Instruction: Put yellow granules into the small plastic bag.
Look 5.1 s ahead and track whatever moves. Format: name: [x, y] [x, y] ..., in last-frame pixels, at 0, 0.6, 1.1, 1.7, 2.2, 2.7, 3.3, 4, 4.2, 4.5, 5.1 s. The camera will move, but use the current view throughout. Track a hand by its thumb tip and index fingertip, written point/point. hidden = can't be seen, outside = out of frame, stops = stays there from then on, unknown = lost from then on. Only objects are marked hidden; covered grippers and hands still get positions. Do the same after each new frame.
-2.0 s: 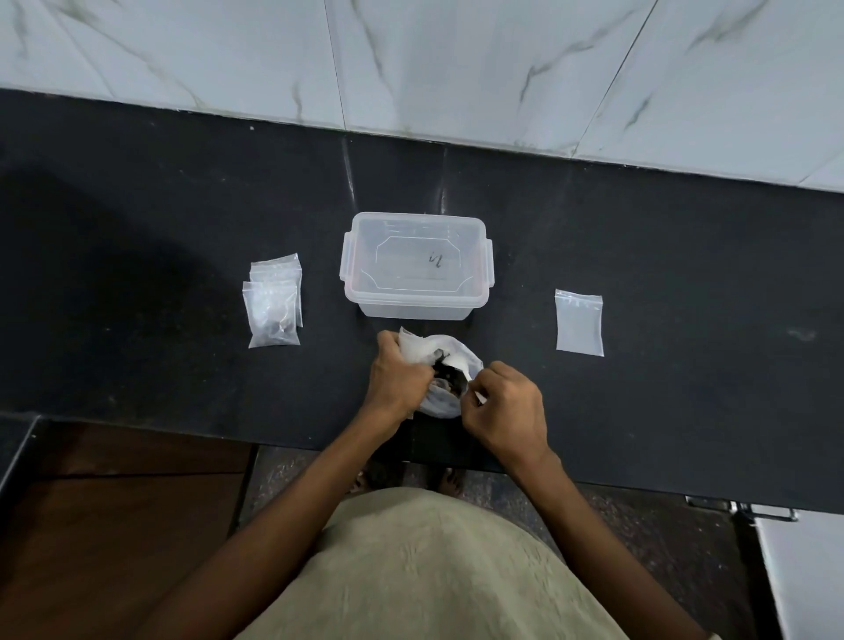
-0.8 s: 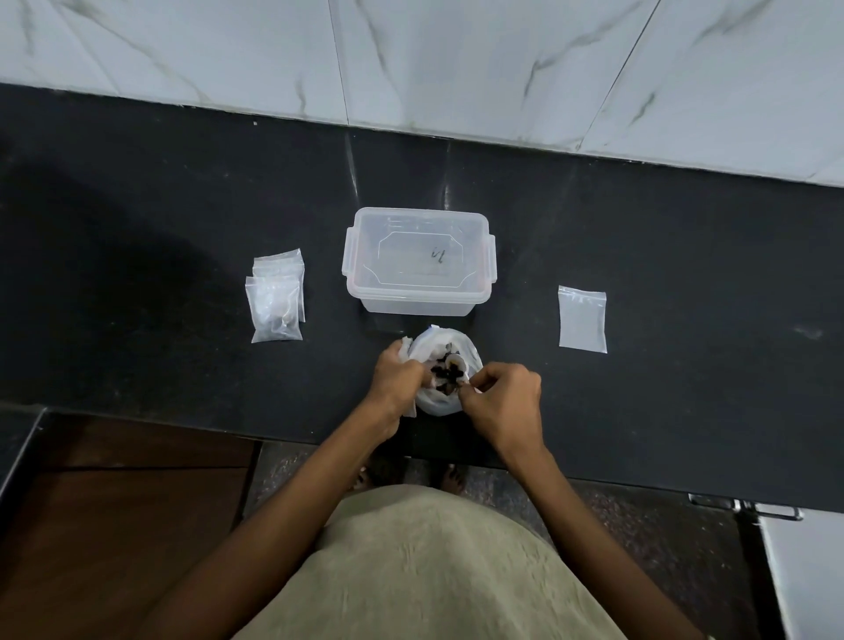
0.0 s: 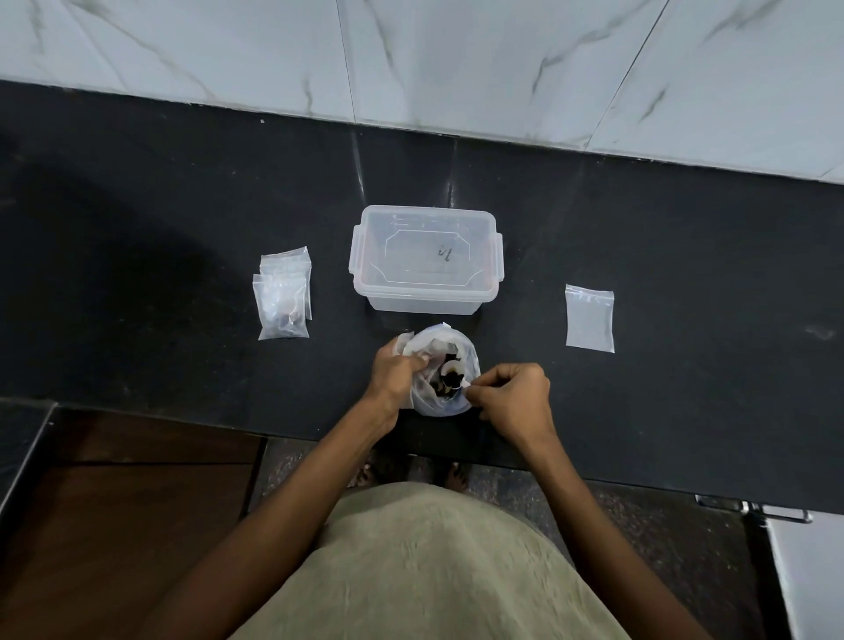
white measuring spoon: [458, 377] [454, 388] [457, 380] [442, 360] [426, 335] [423, 335] [413, 328] [420, 331] [421, 331] [426, 338] [419, 326]
small clear zip bag: [402, 346] [409, 348] [403, 346] [385, 343] [409, 349] [415, 349] [410, 341] stops
white plastic bag of granules: [442, 371] [443, 375] [440, 376] [416, 402] stops
left hand: [425, 361]/[430, 344] [423, 352]/[430, 343] [430, 361]/[416, 343] [422, 348]/[393, 321] [446, 352]/[412, 322] [447, 347]/[416, 323] [445, 331]/[403, 310] [446, 340]/[403, 305] [450, 345]/[406, 307] [449, 344]/[423, 321] [447, 329]/[418, 306]
right hand: [473, 393]/[472, 397] [468, 398]/[470, 403] [479, 394]/[479, 397] [465, 376]/[468, 380] [452, 354]/[455, 356] [450, 359]/[447, 365] [445, 348]/[448, 362] [446, 352]/[451, 350] [444, 354]/[444, 355] [447, 360]/[445, 363] [442, 346]/[445, 362]

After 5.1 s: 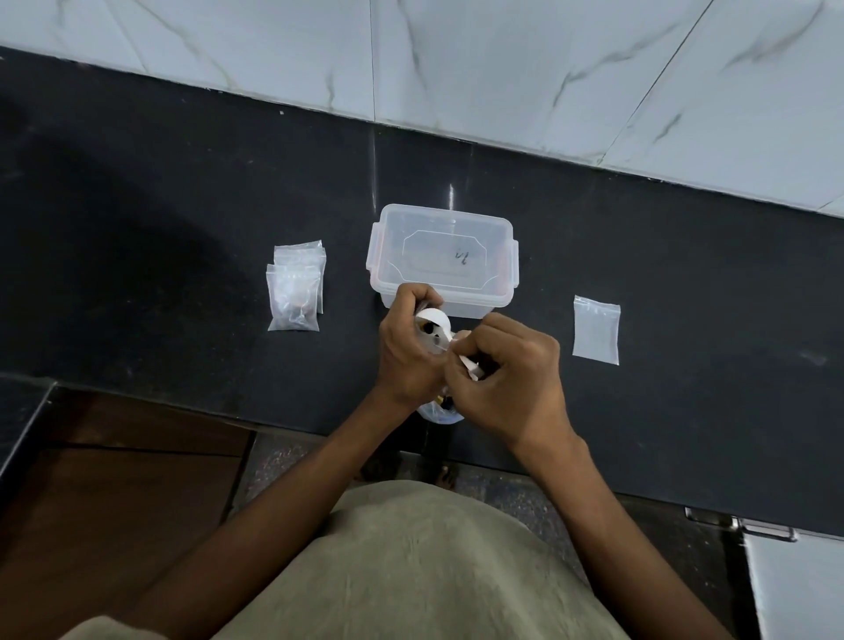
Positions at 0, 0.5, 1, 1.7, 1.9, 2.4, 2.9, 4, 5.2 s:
white measuring spoon: [442, 326] [442, 315] [444, 335] [476, 347] [466, 383] [468, 391] [463, 390] [451, 350] [408, 358]
small clear zip bag: [433, 340] [435, 338] [435, 345] [402, 330] [382, 330] [386, 447] [400, 441] [407, 357] [402, 366]
white plastic bag of granules: [443, 401] [443, 401] [443, 401] [443, 401] [443, 401] [453, 380] [455, 379] [446, 379] [446, 379]
left hand: [467, 330]/[438, 306] [473, 333]/[430, 297] [470, 347]/[433, 308] [419, 340]/[401, 302] [394, 341]/[386, 313] [452, 388]/[406, 366] [432, 385]/[418, 365] [442, 362]/[402, 320] [434, 362]/[397, 328]
right hand: [463, 347]/[466, 362] [468, 340]/[473, 357] [465, 355]/[470, 360] [494, 358]/[502, 367] [484, 394]/[486, 398] [470, 405]/[469, 405] [478, 403]/[476, 405] [471, 364]/[477, 371] [430, 376]/[434, 382]

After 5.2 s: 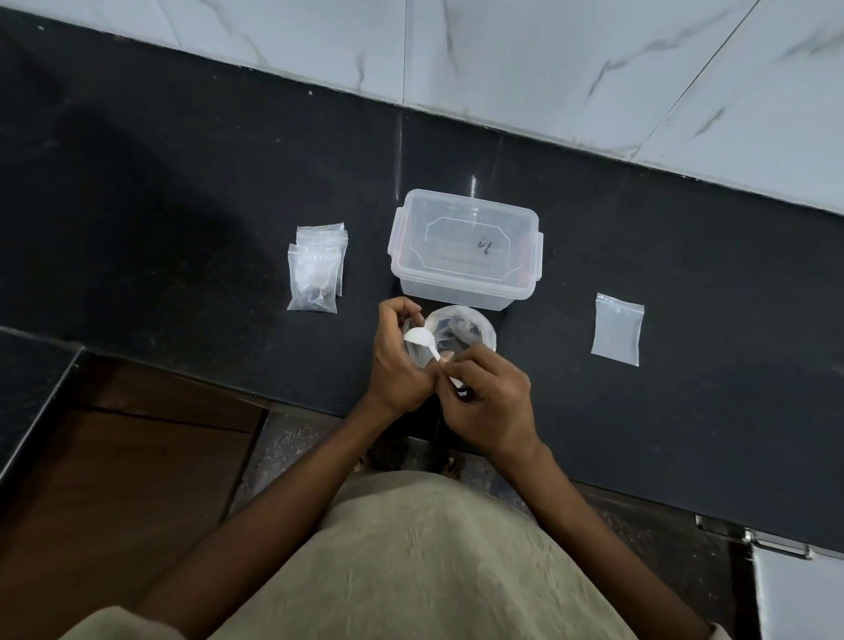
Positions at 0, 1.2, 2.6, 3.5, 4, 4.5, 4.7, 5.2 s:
white measuring spoon: [427, 343] [488, 371] stops
small clear zip bag: [418, 352] [434, 333] [451, 327] [431, 345] [418, 328] [383, 332] [361, 330] [318, 305]
left hand: [450, 350]/[416, 314] [442, 312]/[483, 251] [446, 305]/[445, 300] [433, 322]/[434, 324] [399, 302]/[400, 298] [362, 305]/[361, 298] [338, 301]/[340, 302] [280, 297]/[280, 284]
right hand: [446, 364]/[450, 370] [473, 324]/[481, 296] [473, 307]/[477, 309] [443, 327]/[448, 328] [433, 320]/[435, 320] [411, 322]/[409, 324] [385, 318]/[384, 322] [350, 285]/[349, 294]

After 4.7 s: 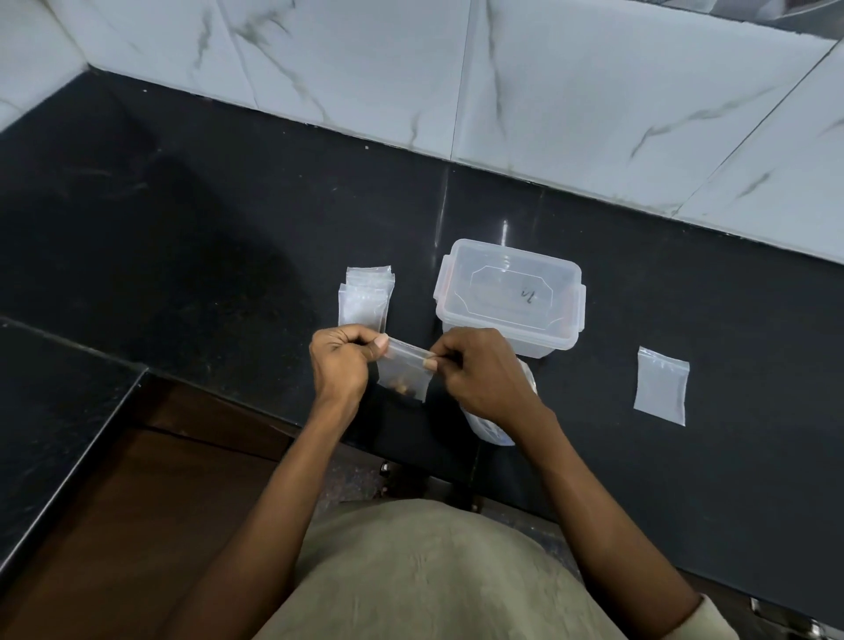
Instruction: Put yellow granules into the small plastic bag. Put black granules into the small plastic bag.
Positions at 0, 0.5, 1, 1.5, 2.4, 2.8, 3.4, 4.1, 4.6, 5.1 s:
small clear zip bag: [405, 369] [364, 343] [370, 333] stops
small clear zip bag: [662, 385] [662, 385] [662, 385] [662, 385] [653, 390] [632, 390] [596, 377] [548, 379] [513, 367] [507, 370]
left hand: [385, 341]/[389, 342] [330, 333]/[331, 320] [348, 349]/[354, 340] [482, 373]/[488, 366] [597, 414]/[617, 402] [603, 398]/[593, 372] [593, 367]/[584, 372] [562, 370]/[551, 361] [534, 398]/[543, 358] [519, 396]/[534, 371]
right hand: [431, 361]/[429, 365] [397, 326]/[396, 334] [381, 328]/[386, 314] [503, 368]/[496, 355] [643, 439]/[637, 426] [643, 430]/[635, 418] [613, 411]/[612, 391] [585, 376]/[576, 371] [548, 398]/[538, 389] [534, 405]/[502, 383]

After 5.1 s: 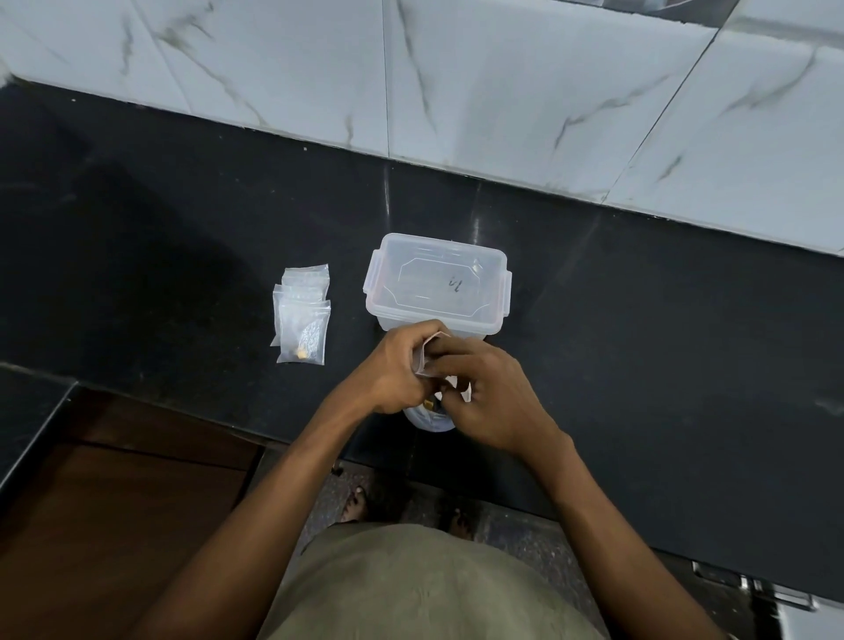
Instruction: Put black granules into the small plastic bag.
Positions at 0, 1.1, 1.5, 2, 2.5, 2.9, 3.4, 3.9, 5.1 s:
white measuring spoon: [459, 388] [443, 391] [443, 399] [440, 401] [450, 398] [455, 398] [444, 396] [428, 405] [447, 397]
small clear zip bag: [425, 356] [392, 380] [395, 381] [389, 382] [387, 388] [385, 383] [383, 386] [380, 382] [390, 368]
white plastic bag of granules: [431, 405] [430, 385] stops
left hand: [440, 381]/[453, 356] [410, 399]/[381, 378] [406, 398]/[398, 376] [407, 404]/[393, 370] [403, 391]/[397, 367] [410, 393]/[407, 373] [404, 387]/[400, 374] [410, 387]/[407, 378] [402, 391]/[407, 373]
right hand: [448, 388]/[417, 368] [461, 415]/[457, 401] [461, 425]/[458, 418] [456, 420]/[450, 413] [470, 418]/[461, 412] [474, 418]/[465, 414] [465, 409]/[462, 408] [445, 417]/[443, 417] [468, 408]/[459, 409]

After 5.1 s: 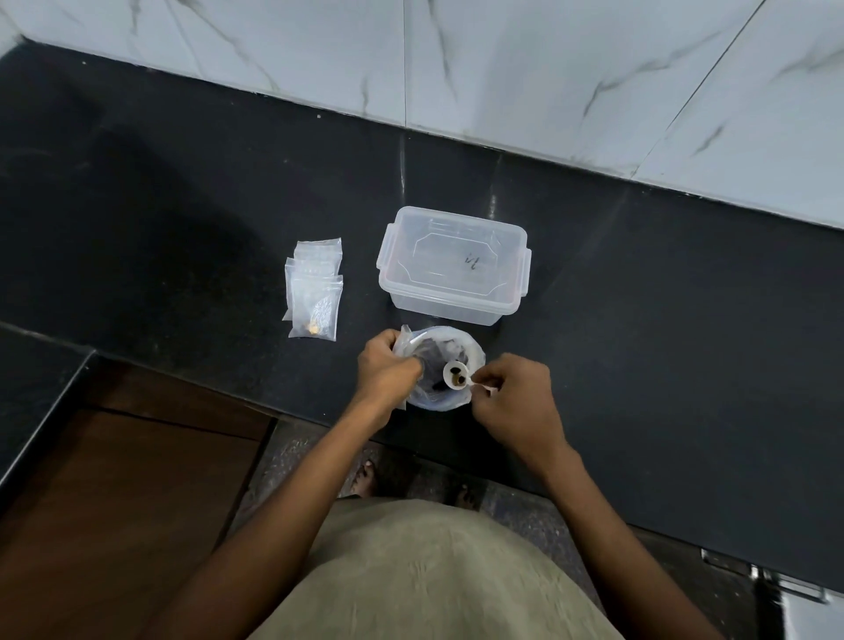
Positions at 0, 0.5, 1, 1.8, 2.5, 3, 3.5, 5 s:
small clear zip bag: [402, 346] [399, 342] [400, 342] [407, 348] [403, 341] [378, 352] [389, 346] [407, 331]
left hand: [414, 370]/[419, 352] [421, 347]/[416, 352] [417, 347]/[415, 353] [428, 354]/[427, 348] [435, 350]/[427, 331] [378, 350]/[390, 357] [413, 370]/[413, 355] [426, 350]/[408, 322]
right hand: [481, 389]/[472, 389] [469, 407]/[467, 406] [466, 400]/[469, 408] [465, 405]/[463, 409] [468, 391]/[461, 394] [466, 386]/[454, 379] [464, 390]/[456, 385] [466, 382]/[460, 377]

